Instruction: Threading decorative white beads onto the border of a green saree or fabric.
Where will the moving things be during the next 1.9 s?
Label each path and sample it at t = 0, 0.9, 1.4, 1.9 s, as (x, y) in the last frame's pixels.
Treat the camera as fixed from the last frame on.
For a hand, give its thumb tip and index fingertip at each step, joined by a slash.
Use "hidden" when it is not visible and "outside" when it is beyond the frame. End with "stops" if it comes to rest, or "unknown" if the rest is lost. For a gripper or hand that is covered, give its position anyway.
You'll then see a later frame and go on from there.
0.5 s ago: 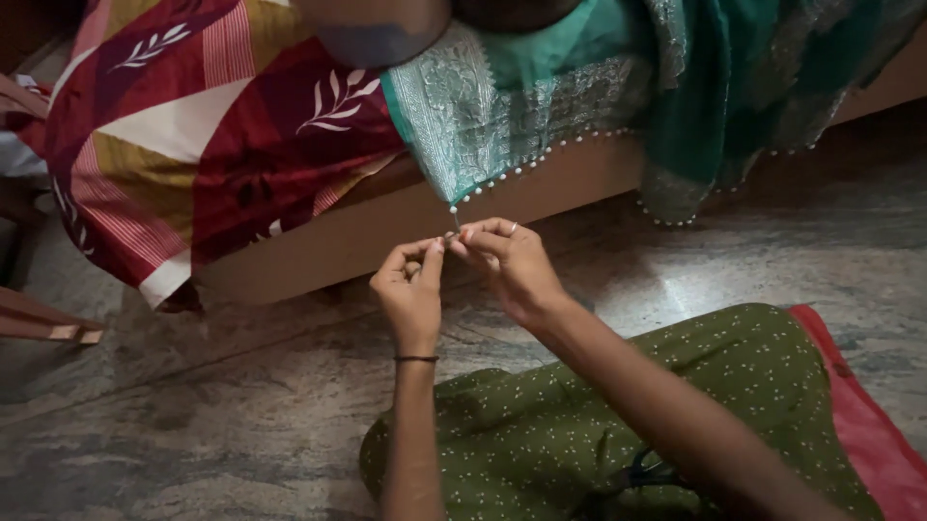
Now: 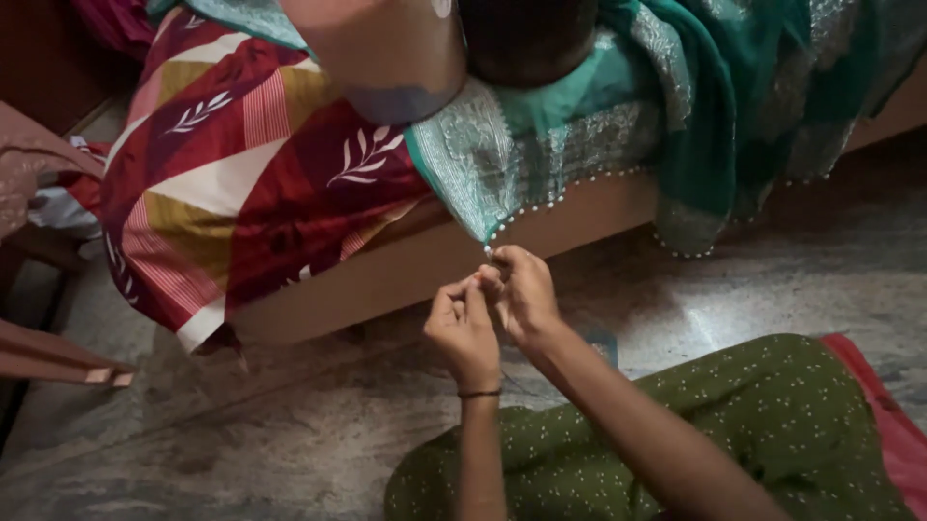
black-handled scissors: (672, 520) (672, 520) outside (712, 331)
left hand: (474, 280)/(477, 280) (472, 261)/(466, 252) (457, 269)/(458, 267) (466, 275)/(467, 277)
right hand: (502, 248)/(495, 252) (698, 518)/(699, 509) outside/(734, 515) (661, 391)/(669, 378)

